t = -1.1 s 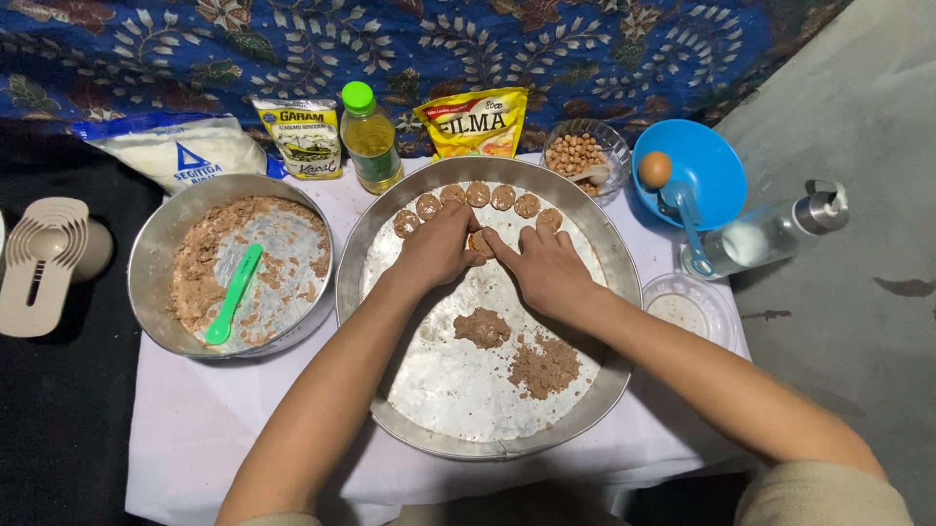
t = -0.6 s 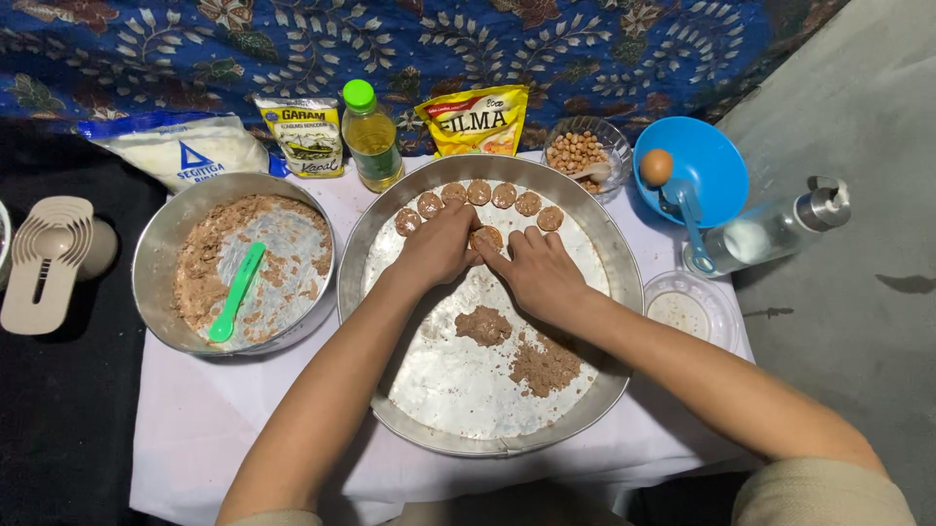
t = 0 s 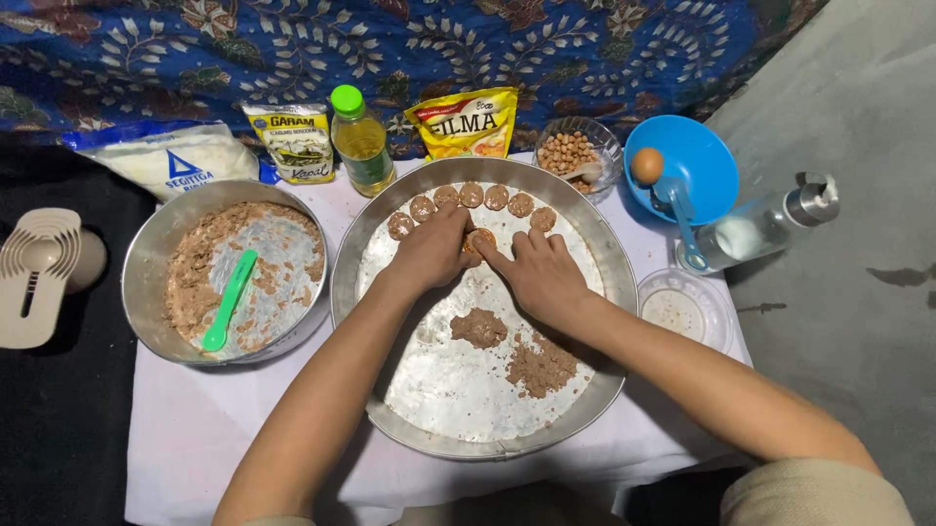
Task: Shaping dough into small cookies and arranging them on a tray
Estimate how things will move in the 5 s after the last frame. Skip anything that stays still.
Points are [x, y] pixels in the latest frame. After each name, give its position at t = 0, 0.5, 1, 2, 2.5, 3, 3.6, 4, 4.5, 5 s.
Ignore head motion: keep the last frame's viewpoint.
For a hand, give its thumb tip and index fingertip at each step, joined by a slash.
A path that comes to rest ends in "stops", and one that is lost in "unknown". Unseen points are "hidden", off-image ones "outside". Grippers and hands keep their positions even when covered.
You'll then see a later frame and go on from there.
right hand: [518, 263]/[478, 241] [516, 263]/[474, 246] [512, 262]/[477, 237] [511, 259]/[482, 233] [520, 280]/[487, 250] [520, 280]/[490, 251] [526, 292]/[508, 278] [517, 339]/[520, 329] [511, 259]/[504, 251] [492, 237]/[489, 234]

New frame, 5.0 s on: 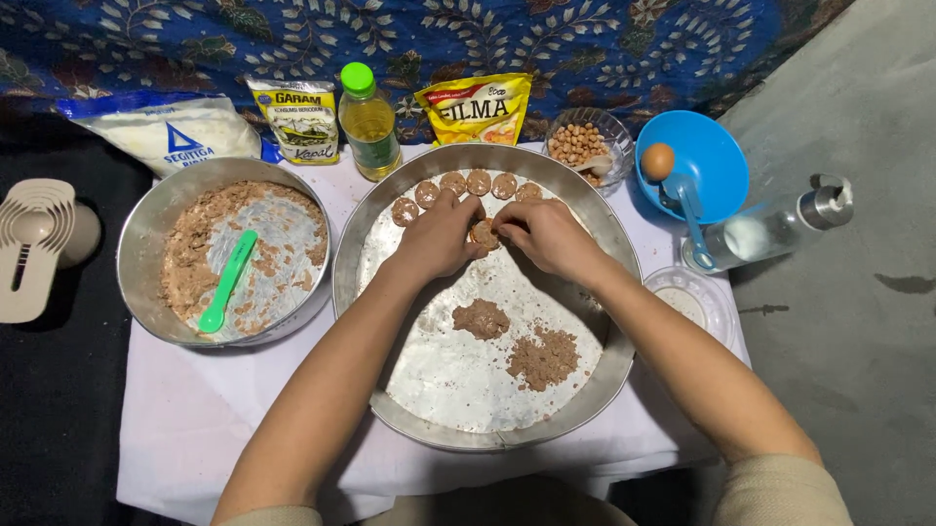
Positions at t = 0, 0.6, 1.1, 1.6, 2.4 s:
right hand: [498, 230]/[496, 227] [497, 230]/[495, 227] [502, 228]/[491, 222] [523, 269]/[494, 244] [525, 257]/[497, 222]

